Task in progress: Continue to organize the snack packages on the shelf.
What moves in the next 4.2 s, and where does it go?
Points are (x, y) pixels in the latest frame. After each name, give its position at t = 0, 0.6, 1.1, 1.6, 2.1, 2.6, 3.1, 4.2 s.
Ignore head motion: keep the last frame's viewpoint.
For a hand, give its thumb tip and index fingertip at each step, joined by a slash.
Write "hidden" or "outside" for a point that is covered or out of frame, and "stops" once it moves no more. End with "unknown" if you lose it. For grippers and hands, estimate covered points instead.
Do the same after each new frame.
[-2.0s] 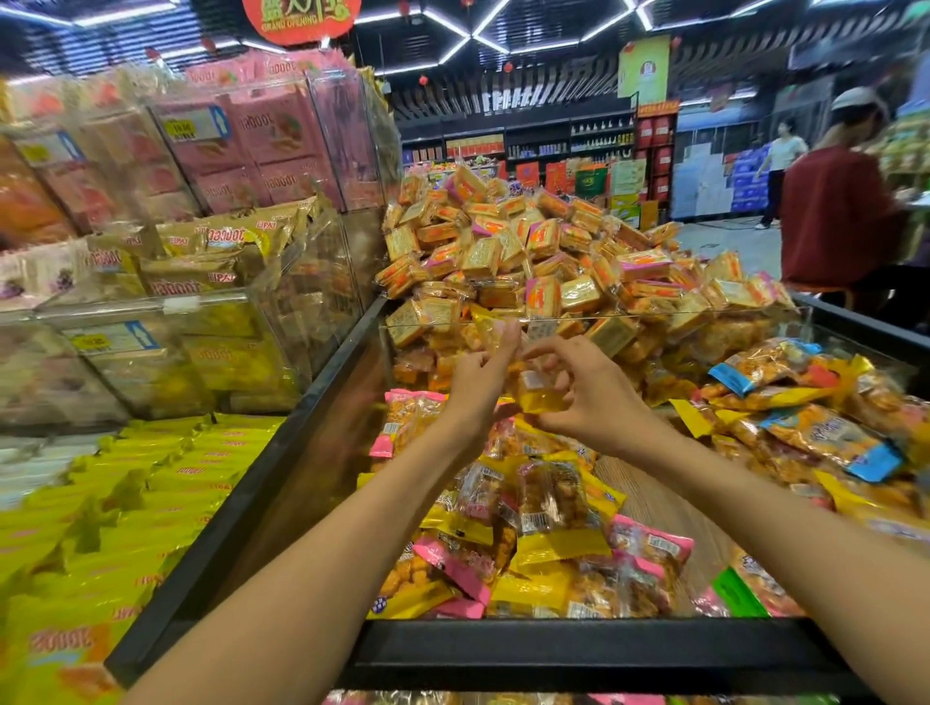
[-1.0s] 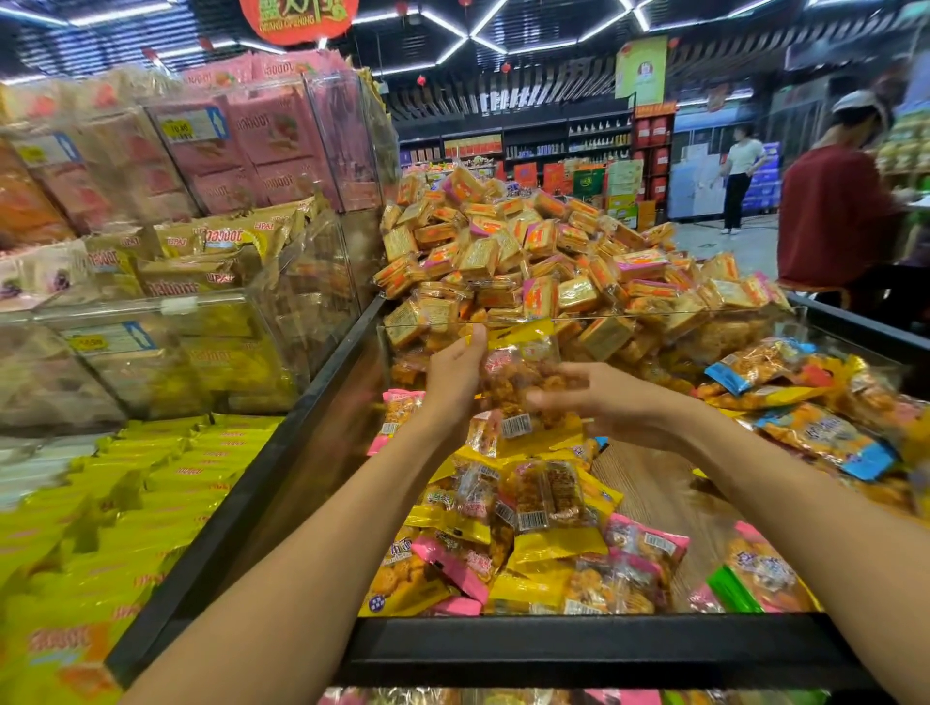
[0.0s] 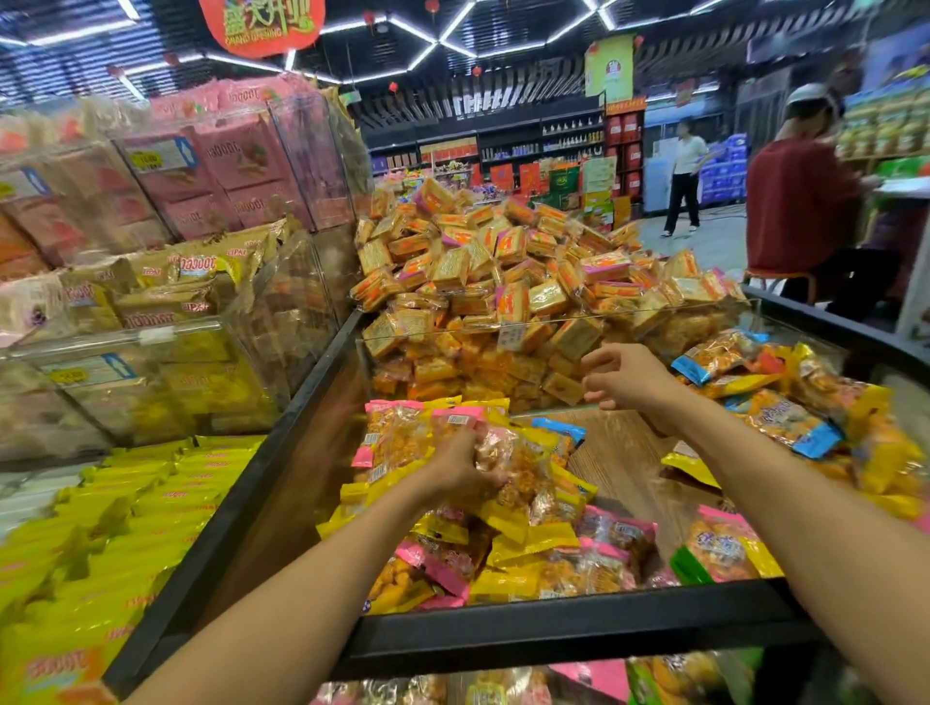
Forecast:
yellow-edged snack packet: (516, 477) (533, 537) stops
yellow-edged snack packet: hidden (725, 450) (715, 452) (702, 448) (593, 410) (516, 400) (525, 405) (498, 393)
left hand: (507, 477)/(491, 446) (547, 417)/(532, 394) (716, 441)/(686, 442) (701, 453)/(686, 442) (580, 409)/(576, 417) (520, 397)/(515, 392) (532, 407)/(521, 390) (451, 343)/(458, 365)
right hand: (584, 382)/(579, 363) (823, 408)/(822, 396) (795, 432)/(783, 405) (798, 429)/(791, 404) (803, 420)/(787, 395) (539, 344)/(546, 362) (528, 358)/(525, 371) (533, 444)/(520, 396)

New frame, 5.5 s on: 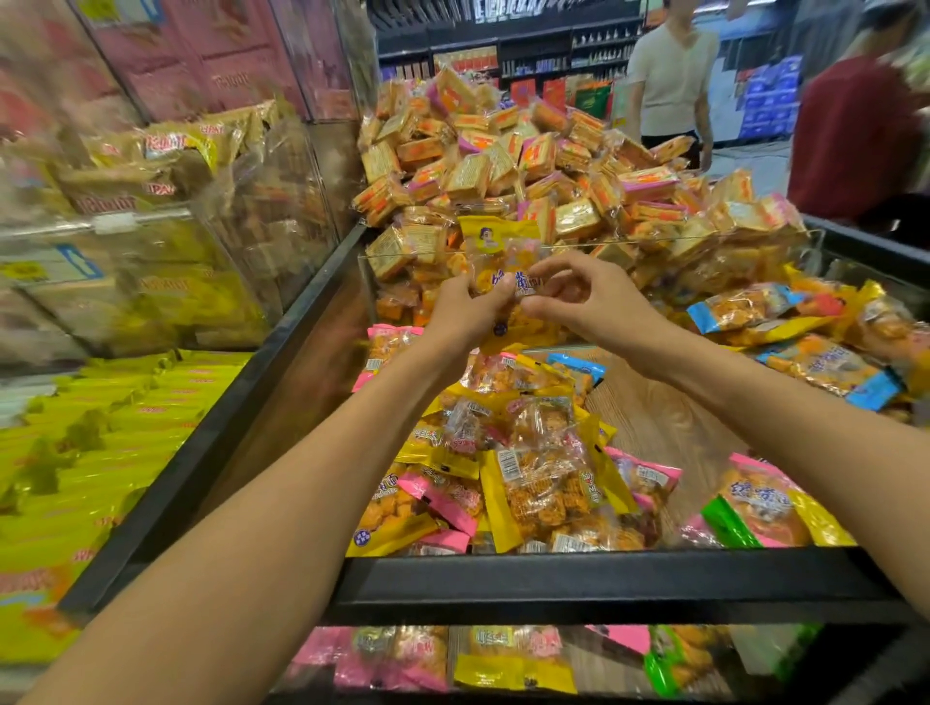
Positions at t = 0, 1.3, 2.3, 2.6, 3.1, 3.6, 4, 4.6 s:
yellow-edged snack packet: (509, 283) (413, 352) (402, 354) stops
blue-edged snack packet: (745, 305) (745, 305) (745, 305) (745, 305) (745, 314) (747, 279) (555, 306) (554, 355)
left hand: (516, 268)/(499, 283) (406, 342)/(382, 346) (613, 280)/(592, 274) (730, 283)/(711, 284) (754, 310)/(716, 308) (750, 280)/(720, 276) (582, 308)/(548, 317) (565, 307)/(551, 324)
right hand: (516, 301)/(526, 273) (716, 323)/(707, 330) (845, 350)/(838, 350) (850, 343)/(840, 343) (859, 343)/(846, 339) (858, 348)/(855, 344) (637, 283)/(637, 301) (564, 287)/(554, 306)

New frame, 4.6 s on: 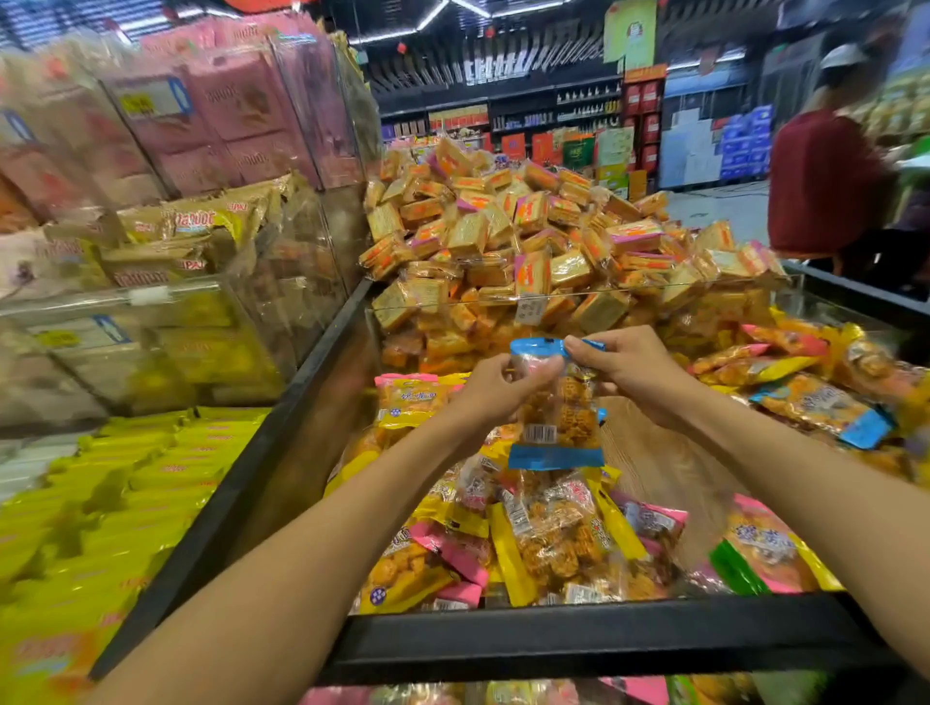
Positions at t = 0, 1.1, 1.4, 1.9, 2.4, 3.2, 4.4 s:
blue-edged snack packet: (557, 404) (531, 348) (541, 338) (502, 344) (527, 365) (492, 410) (501, 418)
left hand: (564, 360)/(552, 374) (534, 402)/(510, 362) (530, 374)/(500, 343) (506, 331)/(506, 345) (528, 359)/(508, 360) (488, 404)/(475, 401) (715, 350)/(716, 349)
right hand: (562, 340)/(554, 358) (555, 409)/(555, 351) (551, 377)/(561, 330) (512, 372)/(509, 353) (536, 364)/(543, 358) (767, 342)/(755, 333) (852, 359)/(838, 354)

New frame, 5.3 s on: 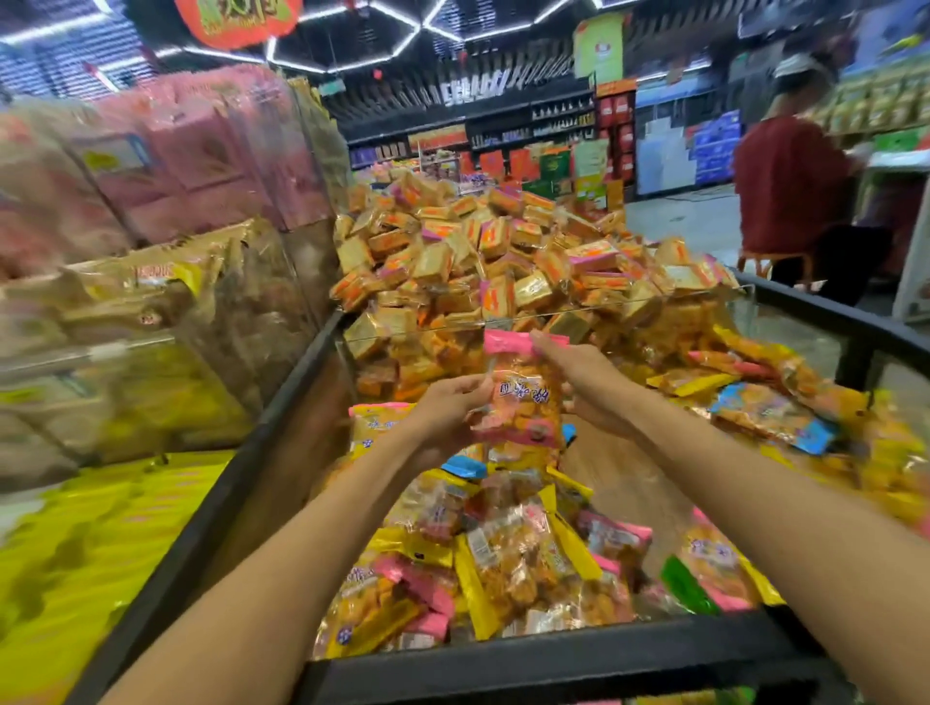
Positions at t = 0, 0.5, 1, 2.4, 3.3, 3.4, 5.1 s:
pink-edged snack packet: (523, 388) (528, 403) (499, 389) (484, 358) (429, 411) (418, 435) (407, 452)
left hand: (495, 386)/(514, 386) (498, 350)/(509, 373) (467, 340)/(475, 361) (502, 342)/(490, 351) (426, 414)/(408, 387) (417, 440)/(404, 411) (711, 374)/(686, 374)
right hand: (524, 333)/(517, 359) (531, 346)/(520, 354) (510, 437)/(486, 401) (484, 404)/(489, 333) (539, 375)/(535, 363) (554, 369)/(548, 359) (792, 399)/(781, 386)

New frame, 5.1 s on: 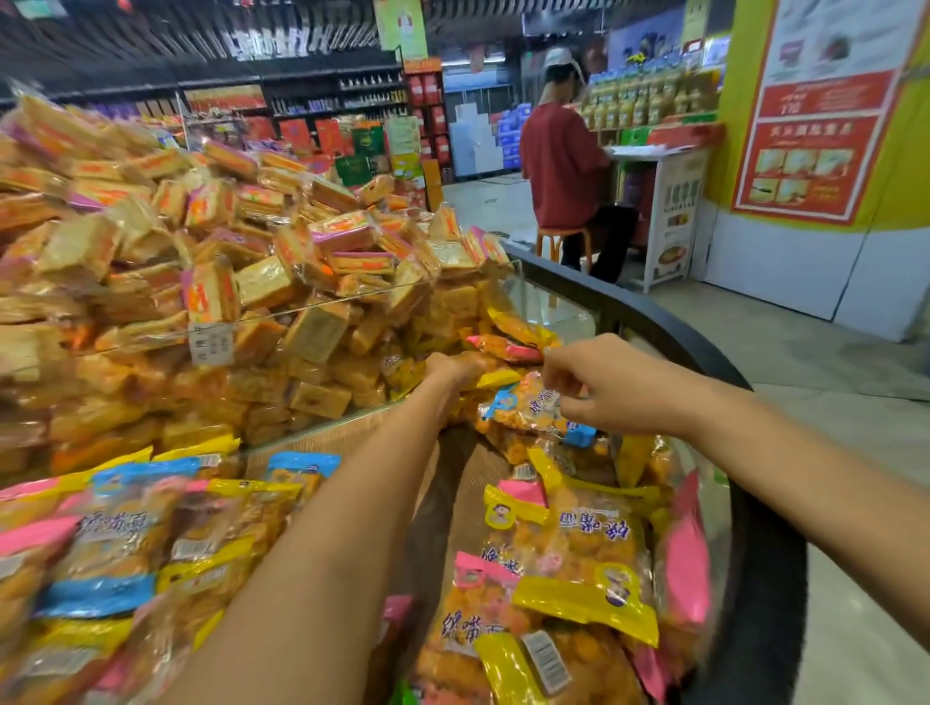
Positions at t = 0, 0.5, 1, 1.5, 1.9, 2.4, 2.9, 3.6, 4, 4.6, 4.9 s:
yellow-edged snack packet: (480, 374) (437, 350) (76, 540) outside outside outside outside (8, 480) (38, 624) (58, 624) (65, 625)
left hand: (486, 365)/(465, 366) (445, 354)/(417, 338) (177, 515)/(141, 437) (33, 437)/(63, 466) outside (42, 531)/(37, 431) outside/(30, 402) (15, 472)/(17, 424) (38, 638)/(14, 511) (24, 571)/(34, 528) (302, 403)/(293, 400)
right hand: (547, 397)/(537, 380) (556, 403)/(556, 388) (268, 385)/(293, 423) (125, 416)/(149, 437) outside/(41, 479) (93, 532)/(60, 456) (54, 502)/(101, 396) (16, 489)/(106, 440) (211, 425)/(233, 403) (480, 336)/(475, 324) (550, 389)/(553, 369)

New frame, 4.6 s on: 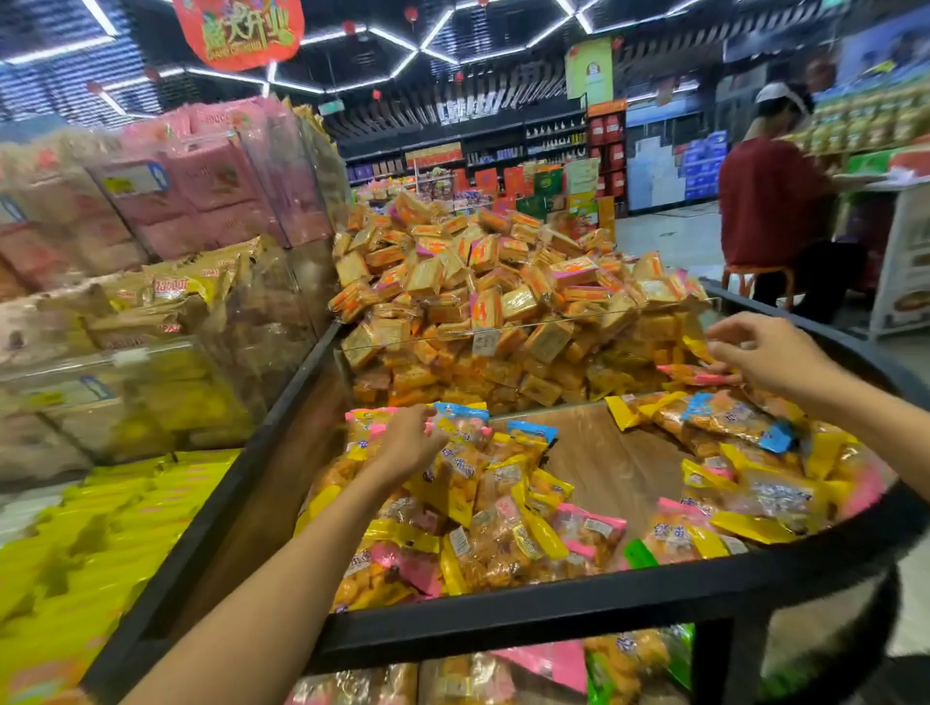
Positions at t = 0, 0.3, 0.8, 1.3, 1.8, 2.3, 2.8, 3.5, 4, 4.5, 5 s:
yellow-edged snack packet: (639, 410) (639, 410) (653, 406) (661, 402) (649, 375) (510, 419) (482, 417) (435, 398) (449, 373) (456, 356) (423, 372)
left hand: (443, 435)/(438, 419) (570, 379)/(557, 378) (682, 425)/(666, 425) (682, 425)/(671, 405) (634, 376)/(617, 352) (496, 422)/(490, 394) (464, 375)/(468, 393) (411, 351)/(417, 378) (457, 430)/(442, 379) (450, 375)/(428, 358) (444, 360)/(446, 371)
right hand: (706, 345)/(702, 338) (753, 391)/(756, 378) (755, 399)/(761, 387) (754, 398)/(753, 382) (751, 405)/(752, 387) (534, 350)/(542, 364) (485, 365)/(482, 373) (441, 453)/(454, 405) (473, 421)/(464, 392) (468, 395)/(477, 361) (439, 404)/(444, 373)

